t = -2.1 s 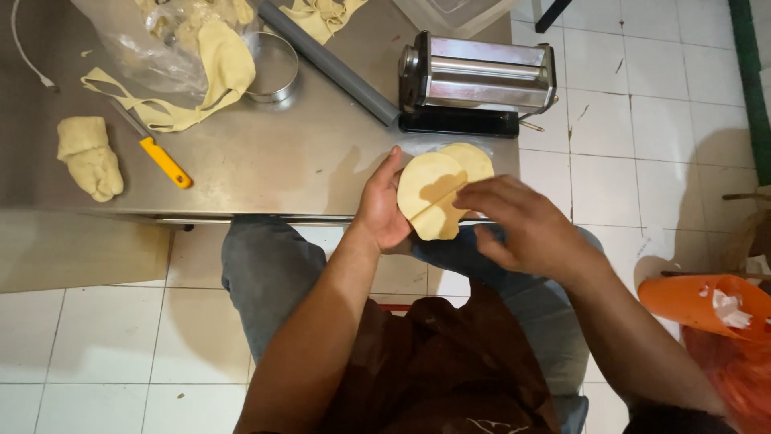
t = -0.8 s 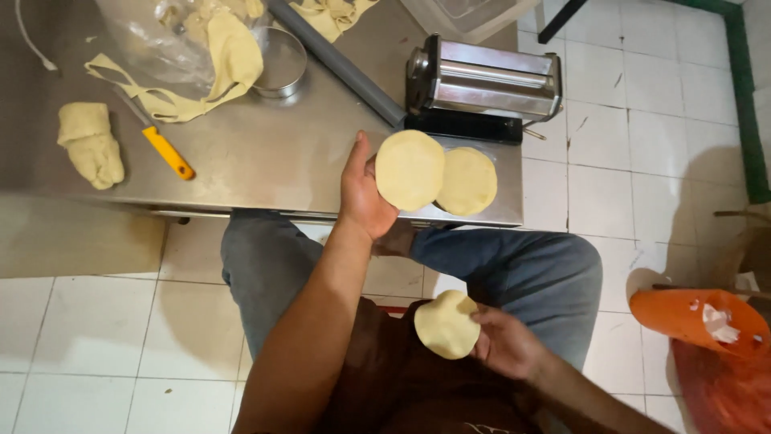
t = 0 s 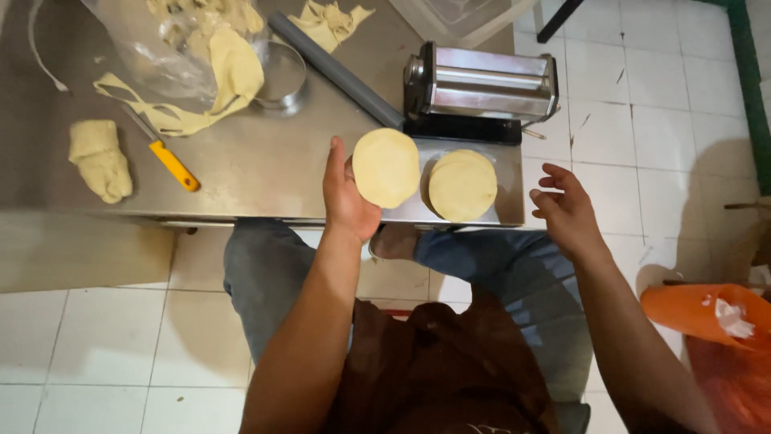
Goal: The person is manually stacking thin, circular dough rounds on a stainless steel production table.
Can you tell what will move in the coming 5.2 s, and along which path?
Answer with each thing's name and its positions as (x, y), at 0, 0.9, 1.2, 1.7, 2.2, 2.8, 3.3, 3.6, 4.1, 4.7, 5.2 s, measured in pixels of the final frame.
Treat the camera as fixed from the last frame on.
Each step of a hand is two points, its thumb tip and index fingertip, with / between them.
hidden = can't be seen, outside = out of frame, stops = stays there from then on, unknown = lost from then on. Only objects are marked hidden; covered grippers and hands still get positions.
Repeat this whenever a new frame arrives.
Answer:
thin dough round: (385, 168) (408, 154) (408, 161) (440, 172) (468, 256) (460, 194) (460, 193) (459, 193) (517, 198) (472, 184) (472, 184)
left hand: (329, 142)/(378, 135) (345, 166)/(399, 124) (347, 169)/(397, 121) (381, 160)/(420, 125) (469, 245)/(471, 232) (449, 193)/(422, 177) (451, 194)/(430, 185) (448, 194)/(432, 185) (525, 196)/(524, 175) (412, 144)/(399, 126) (370, 143)/(356, 134)
right hand: (535, 194)/(546, 168) (406, 189)/(417, 176) (423, 173)/(417, 170) (487, 162)/(485, 143) (490, 256)/(488, 242) (527, 225)/(529, 215) (538, 231)/(538, 220) (531, 235)/(531, 224) (563, 190)/(544, 181) (538, 177)/(547, 162) outside

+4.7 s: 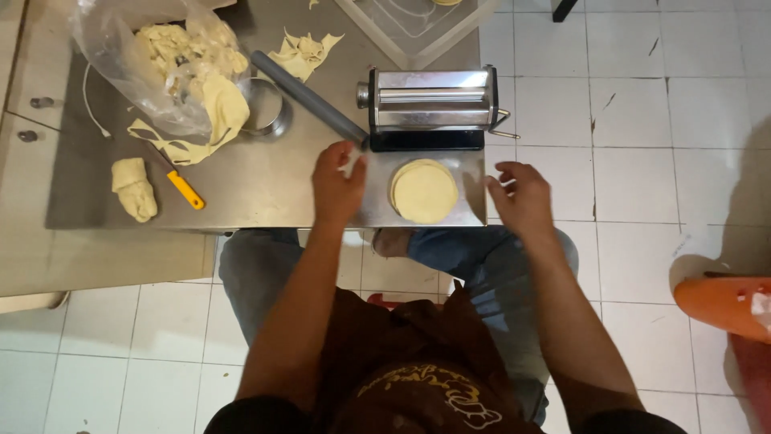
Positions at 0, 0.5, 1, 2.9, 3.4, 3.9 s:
thin dough round: hidden outside outside hidden (460, 175) (543, 160)
left hand: (363, 161)/(351, 147) (337, 160)/(327, 153) (342, 154)/(334, 138) (345, 162)/(335, 141) (341, 161)/(331, 145) (337, 163)/(329, 150)
right hand: (489, 181)/(498, 167) outside outside unknown

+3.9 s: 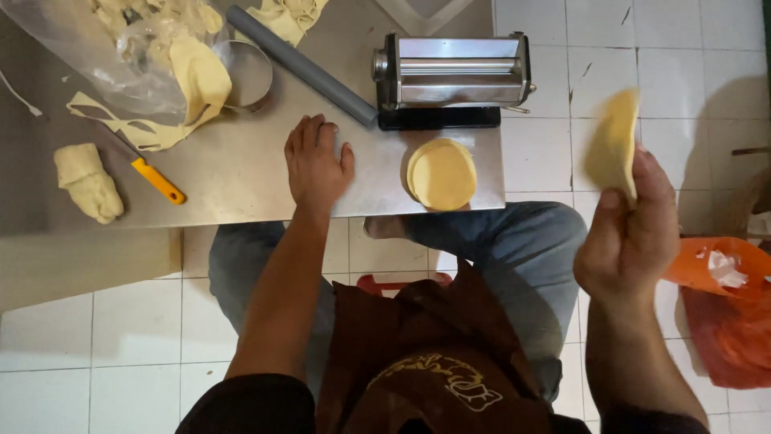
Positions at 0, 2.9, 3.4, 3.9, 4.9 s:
thin dough round: (614, 147) (442, 170) (442, 170) (442, 170) hidden
thin dough round: hidden outside outside (501, 31) (445, 176)
right hand: (597, 192)/(613, 157) outside unknown

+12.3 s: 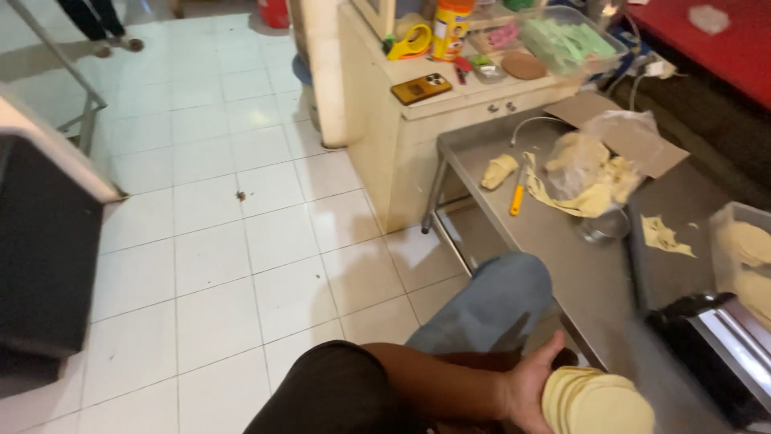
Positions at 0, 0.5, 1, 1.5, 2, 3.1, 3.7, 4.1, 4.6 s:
tall stack of dough rounds: (596, 405) (660, 404) outside (724, 424) (733, 430) outside outside outside (638, 352)
thin dough round: (611, 412) (676, 407) outside outside outside outside outside outside outside
left hand: (562, 327)/(612, 389) (604, 337)/(663, 374) outside (657, 355)/(765, 409) (648, 360)/(740, 395) (675, 365)/outside (674, 366)/outside (663, 364)/outside (593, 305)/(638, 324)

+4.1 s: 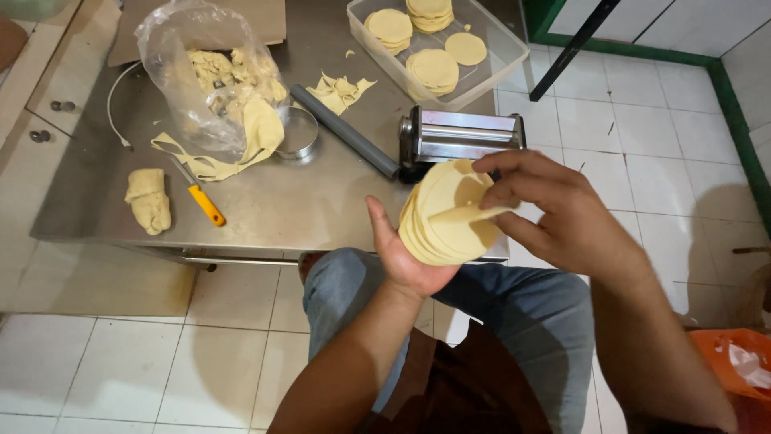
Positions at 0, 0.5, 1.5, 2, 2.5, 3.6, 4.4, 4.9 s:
tall stack of dough rounds: (448, 215) (354, 195) (390, 195) (436, 239) (437, 237) (356, 188) (370, 185) (376, 184)
thin dough round: (467, 219) (491, 321) (445, 228) (445, 228) (445, 228) (445, 228) hidden hidden
thin dough round: hidden (357, 189) (397, 191) (448, 237) (452, 244) (459, 283) (441, 229) (441, 232)
left hand: (368, 201)/(451, 167) (286, 202)/(333, 168) (319, 196)/(379, 161) (380, 202)/(459, 198) (383, 205)/(461, 196) (292, 195)/(337, 161) (302, 192)/(354, 157) (309, 187)/(362, 151)
right hand: (491, 211)/(479, 205) (496, 305)/(485, 298) (521, 224)/(525, 209) (461, 218)/(456, 205) (470, 229)/(463, 228) (467, 288)/(455, 259) (474, 216)/(475, 203) (442, 204)/(444, 204)

